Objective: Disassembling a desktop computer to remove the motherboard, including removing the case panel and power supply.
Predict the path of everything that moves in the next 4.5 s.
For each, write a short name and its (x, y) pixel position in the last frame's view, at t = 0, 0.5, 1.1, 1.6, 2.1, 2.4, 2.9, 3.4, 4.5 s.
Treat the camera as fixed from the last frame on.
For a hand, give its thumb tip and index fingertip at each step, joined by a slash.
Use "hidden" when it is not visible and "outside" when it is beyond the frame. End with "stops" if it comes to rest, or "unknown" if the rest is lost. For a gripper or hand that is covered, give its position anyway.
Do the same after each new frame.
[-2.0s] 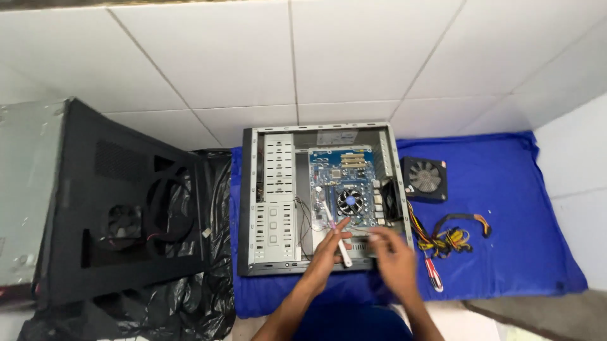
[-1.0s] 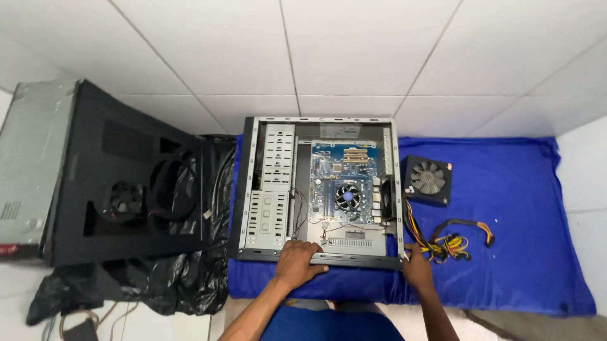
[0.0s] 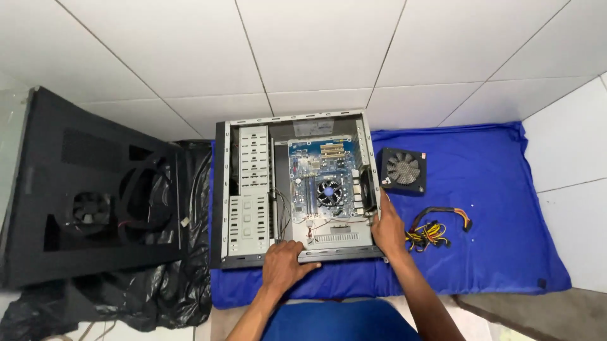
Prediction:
pink and white toothbrush: hidden hidden hidden (397, 238) (407, 189) (352, 201) (245, 189) (241, 186) (239, 191)
red and white screwdriver: (406, 259) (406, 259) (406, 259) (406, 259) (406, 259) (406, 259) (412, 251) (446, 232) (331, 202)
left hand: (317, 264)/(301, 251) (320, 263)/(301, 253) (324, 264)/(308, 252) (320, 234)/(314, 235) (318, 217)/(313, 205) (332, 211)/(335, 205) (241, 207)/(238, 198) (257, 205)/(253, 192) (302, 222)/(304, 215)
right hand: (380, 217)/(382, 188) (376, 211)/(378, 182) (398, 216)/(394, 220) (404, 246)/(411, 243) (427, 199)/(431, 194) (386, 220)/(388, 201) (411, 261)/(420, 256) (445, 240)/(457, 224) (330, 212)/(333, 198)

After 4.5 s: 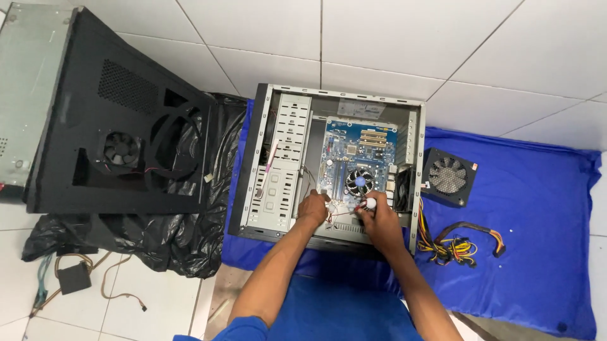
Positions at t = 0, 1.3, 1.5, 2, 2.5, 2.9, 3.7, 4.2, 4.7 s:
red and white screwdriver: (364, 205) (348, 207) (347, 206) (341, 209) (330, 203) (332, 204) (335, 208) (332, 211) (340, 215)
left hand: (322, 208)/(326, 201) (319, 212)/(320, 203) (318, 214)/(317, 208) (313, 213)/(315, 207) (316, 223)/(317, 223) (325, 197)/(331, 195) (338, 213)/(342, 201) (338, 215)/(343, 204) (338, 217)/(343, 207)
right hand: (359, 213)/(367, 199) (349, 215)/(355, 202) (348, 215)/(354, 202) (343, 213)/(343, 201) (333, 210)/(336, 194) (335, 207)/(337, 194) (336, 205)/(341, 198) (339, 211)/(339, 201) (343, 215)/(337, 205)

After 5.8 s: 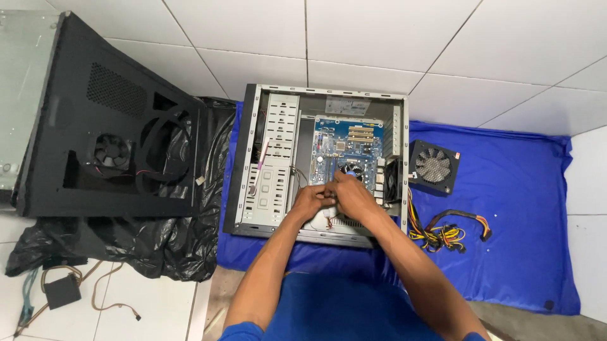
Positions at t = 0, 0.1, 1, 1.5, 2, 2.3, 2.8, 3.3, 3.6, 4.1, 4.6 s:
left hand: (333, 203)/(334, 195) (332, 201)/(333, 193) (330, 205)/(332, 192) (329, 203)/(332, 194) (329, 203)/(332, 192) (330, 204)/(331, 193) (327, 203)/(332, 190) (330, 205)/(332, 187) (310, 204)/(310, 197) (318, 213)/(320, 203) (319, 212)/(322, 202)

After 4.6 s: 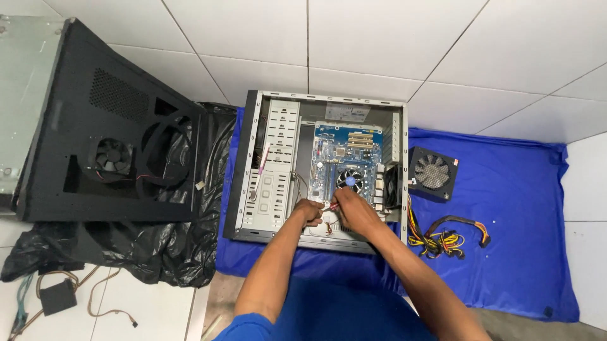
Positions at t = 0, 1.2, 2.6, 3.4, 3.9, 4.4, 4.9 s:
red and white screwdriver: (334, 206) (339, 205) (337, 202) (327, 188) (322, 185) (326, 186) (320, 178)
left hand: (320, 217)/(322, 207) (323, 215)/(326, 205) (324, 204)/(328, 200) (322, 201)/(327, 199) (321, 197)/(326, 203) (326, 201)/(331, 200) (333, 211)/(328, 203)
right hand: (342, 210)/(338, 203) (341, 211)/(340, 202) (335, 206)/(343, 200) (326, 188)/(335, 189) (321, 186)/(328, 186) (327, 193)/(328, 184) (316, 188)/(316, 183)

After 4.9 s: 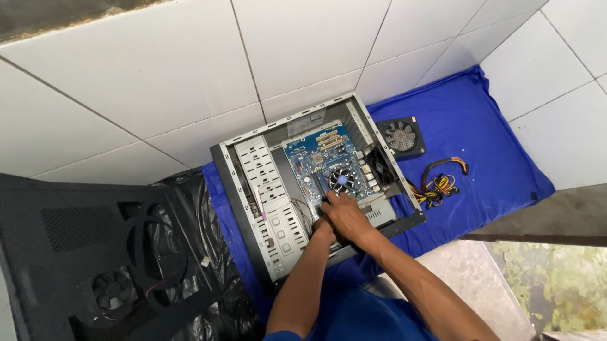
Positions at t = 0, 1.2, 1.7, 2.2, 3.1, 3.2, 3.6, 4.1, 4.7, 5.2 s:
red and white screwdriver: (327, 202) (380, 209) (382, 208) (383, 207) (384, 206) (383, 206) stops
left hand: (350, 223)/(339, 218) (334, 220)/(334, 211) (342, 215)/(338, 216) (337, 210)/(339, 212) (331, 218)/(335, 221) (333, 221)/(336, 226) (338, 210)/(335, 216) (340, 212)/(338, 213) (337, 211)/(344, 213) (349, 212)/(349, 214)
right hand: (329, 213)/(325, 208) (381, 211)/(385, 207) (383, 208)/(387, 206) (385, 211)/(388, 208) (386, 209)/(389, 206) (386, 209)/(388, 206) (387, 209)/(388, 206) (386, 209)/(388, 206) (386, 209)/(387, 206) (380, 210)/(382, 206)

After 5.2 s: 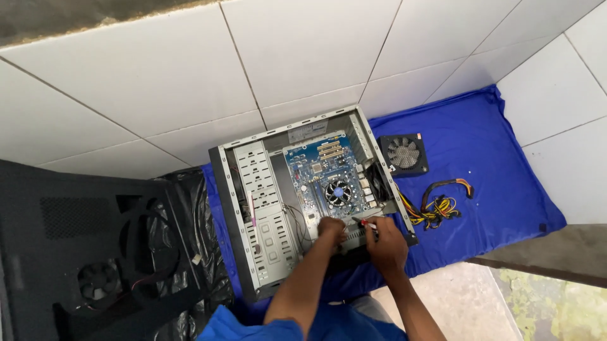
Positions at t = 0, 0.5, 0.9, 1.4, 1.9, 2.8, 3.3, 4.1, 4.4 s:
red and white screwdriver: (366, 224) (339, 239) (338, 237) (337, 232) (340, 238) (341, 237) (340, 239) (344, 227) (350, 212)
left hand: (343, 226)/(342, 228) (318, 220)/(324, 208) (321, 216)/(318, 209) (318, 214)/(316, 210) (316, 215)/(311, 215) (305, 226)/(303, 225) (306, 216)/(306, 223) stops
right hand: (367, 228)/(369, 225) (344, 241)/(347, 235) (338, 241)/(345, 236) (339, 241)/(346, 234) (343, 243)/(350, 235) (342, 241)/(348, 234) (340, 241)/(348, 236) (339, 228)/(342, 223) (354, 200)/(355, 198)

